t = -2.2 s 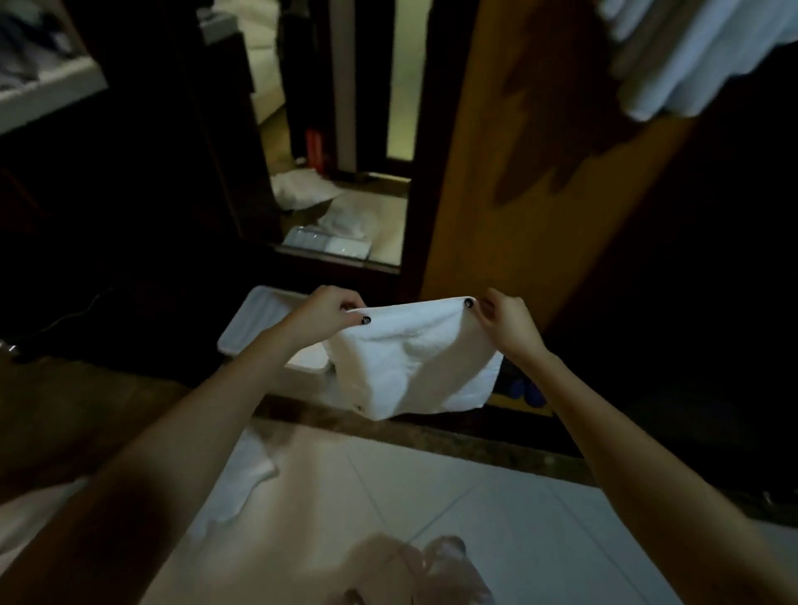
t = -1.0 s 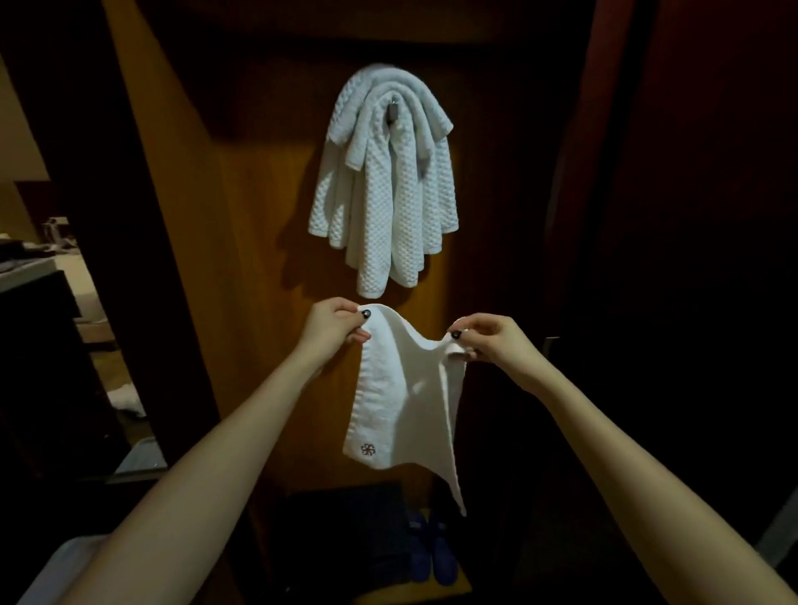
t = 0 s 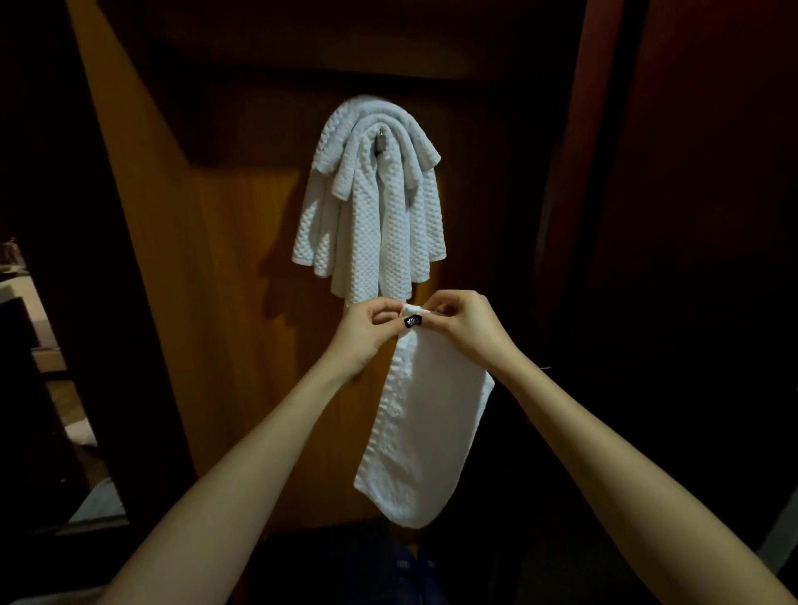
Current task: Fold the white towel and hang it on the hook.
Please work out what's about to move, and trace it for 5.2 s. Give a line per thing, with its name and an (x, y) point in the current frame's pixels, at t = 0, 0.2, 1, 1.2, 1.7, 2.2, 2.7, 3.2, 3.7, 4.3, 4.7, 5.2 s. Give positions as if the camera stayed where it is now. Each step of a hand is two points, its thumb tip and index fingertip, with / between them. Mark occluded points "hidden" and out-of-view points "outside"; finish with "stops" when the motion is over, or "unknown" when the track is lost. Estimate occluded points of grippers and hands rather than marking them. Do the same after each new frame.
small white square washcloth: (423, 422) (412, 417) (378, 380) (385, 378) (383, 385) (396, 399) (383, 405) (408, 433) (410, 415) (407, 418) (408, 413) (409, 405)
left hand: (412, 320)/(414, 309) (406, 322)/(407, 309) (357, 293)/(357, 284) (352, 297)/(352, 290) (353, 296)/(352, 291) (359, 325)/(370, 311) (350, 327)/(369, 321) (366, 338)/(369, 329) (370, 339)/(372, 329) (368, 325)/(376, 321) (387, 329)/(407, 312) (384, 328)/(379, 280)
right hand: (411, 316)/(421, 320) (406, 307)/(406, 314) (405, 340)/(419, 331) (418, 328)/(434, 323) (420, 310)/(425, 307) (421, 313)/(447, 318) (418, 331)/(425, 338) (417, 338)/(408, 335) (432, 357)/(424, 351) (418, 343)/(420, 336) (399, 338)/(399, 331) (405, 309)/(413, 313)

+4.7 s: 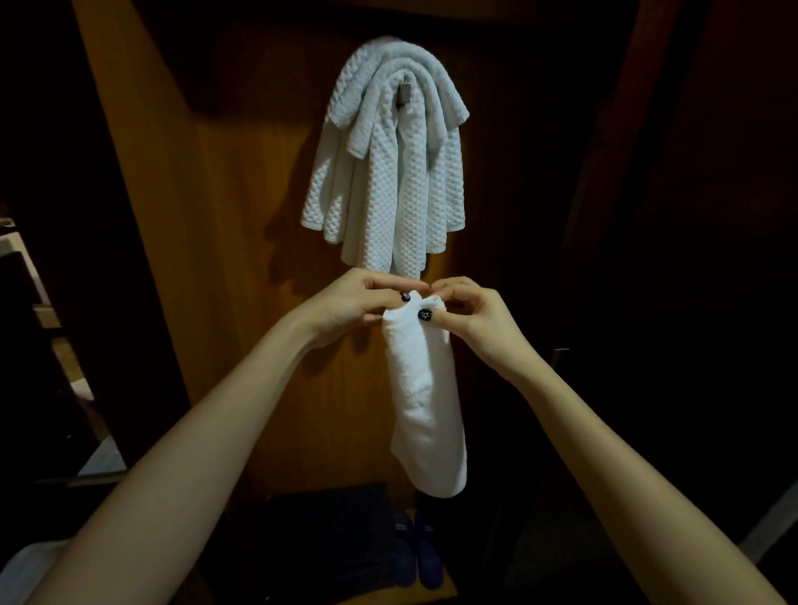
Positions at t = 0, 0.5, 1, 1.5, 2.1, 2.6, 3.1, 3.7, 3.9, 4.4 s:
small white square washcloth: (428, 394) (425, 388) (399, 349) (409, 315) (407, 288) (405, 288) (401, 277) (413, 262) stops
left hand: (408, 303)/(431, 286) (405, 302)/(403, 248) (401, 266)/(403, 238) (390, 244)/(376, 207) (363, 240)/(340, 208) (355, 243)/(328, 214) (364, 225)/(341, 190) (372, 201)/(349, 172) (377, 197)/(356, 169) (355, 211)/(334, 183)
right hand: (421, 314)/(421, 306) (428, 282)/(437, 286) (430, 274)/(426, 296) (421, 344)/(414, 330) (457, 355)/(466, 314) (463, 344)/(473, 327) (457, 342)/(463, 359) (466, 334)/(458, 334) (472, 328)/(456, 320) (485, 311)/(478, 335)

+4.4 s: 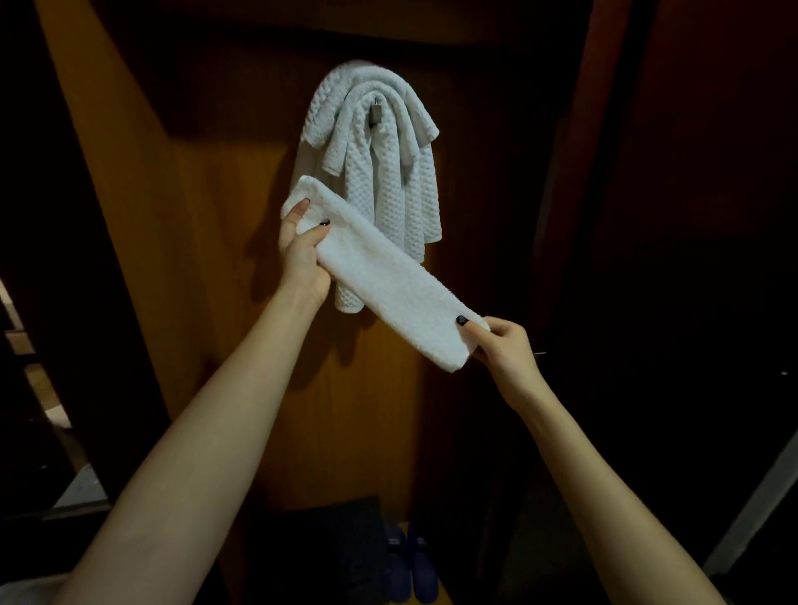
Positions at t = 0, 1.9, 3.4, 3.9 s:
small white square washcloth: (384, 276) (368, 58) (382, 73) hidden
left hand: (331, 228)/(310, 201) (309, 113)/(312, 105) (321, 331)/(318, 284) outside
right hand: (460, 320)/(455, 343) (422, 113)/(415, 113) (365, 325)/(372, 282) outside

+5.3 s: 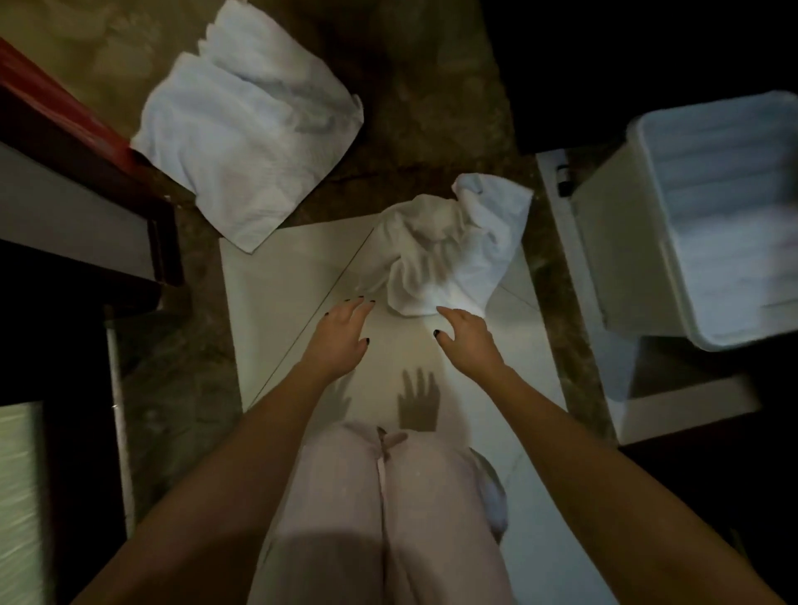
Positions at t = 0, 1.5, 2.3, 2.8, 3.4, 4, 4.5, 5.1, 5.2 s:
long white hand towel: (443, 247) (555, 403) hidden hidden hidden hidden hidden hidden hidden
left hand: (366, 337)/(367, 297) (633, 315)/(614, 288) unknown
right hand: (437, 331)/(440, 307) (654, 241)/(607, 280) unknown

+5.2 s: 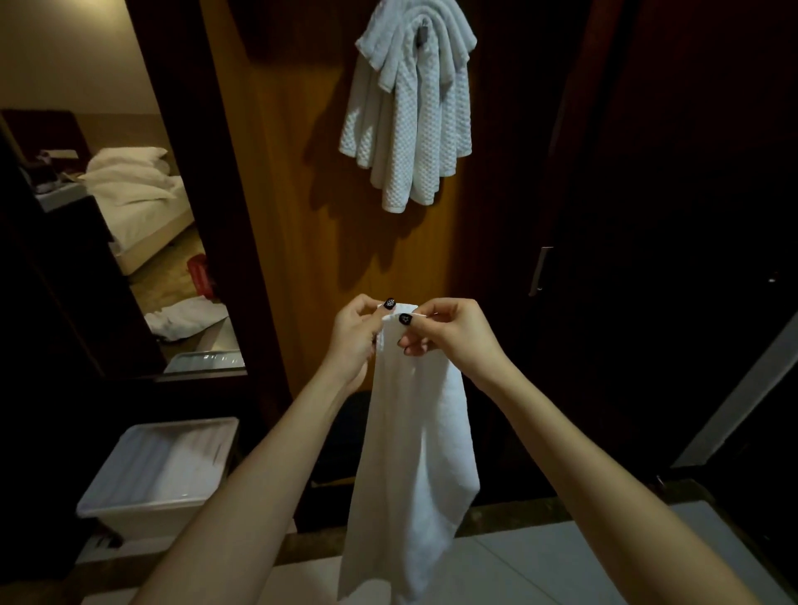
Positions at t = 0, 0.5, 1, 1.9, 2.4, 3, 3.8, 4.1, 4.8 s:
long white hand towel: (413, 452) (409, 449) (403, 406) (429, 412) (422, 434) (428, 440) (423, 381) (432, 367) (443, 360)
left hand: (393, 304)/(387, 314) (409, 306)/(404, 304) (368, 270)/(372, 268) (350, 289)/(355, 292) (390, 314)/(393, 313) (412, 303)/(422, 299) (401, 255)/(414, 245) (382, 227)/(417, 220) (435, 213)/(432, 190)
right hand: (406, 318)/(405, 329) (415, 304)/(411, 311) (447, 342)/(473, 344) (480, 305)/(491, 311) (448, 350)/(444, 342) (416, 305)/(419, 309) (448, 271)/(482, 274) (450, 214)/(472, 213) (477, 198)/(520, 132)

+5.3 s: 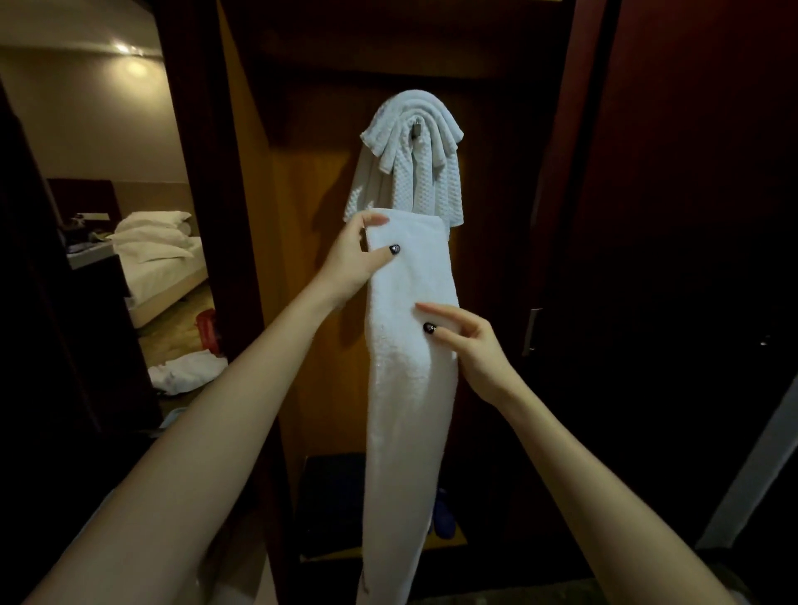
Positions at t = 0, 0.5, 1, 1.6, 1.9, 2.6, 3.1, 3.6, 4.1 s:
long white hand towel: (410, 402) (432, 427) (437, 396) (460, 417) (457, 412) (442, 363) (440, 346) (447, 366) (457, 360)
left hand: (396, 246)/(388, 221) (420, 355)/(394, 303) (416, 371)/(401, 365) (438, 385)/(432, 393) (440, 380)/(424, 376) (428, 378)/(408, 357) (401, 378)/(407, 392) (405, 394)/(407, 387) (438, 413)/(422, 423)
right hand: (425, 328)/(415, 304) (451, 301)/(448, 272) (460, 303)/(467, 264) (476, 319)/(468, 298) (483, 314)/(476, 293) (479, 264)/(473, 240) (488, 246)/(482, 220) (506, 257)/(504, 236) (492, 261)/(491, 234)

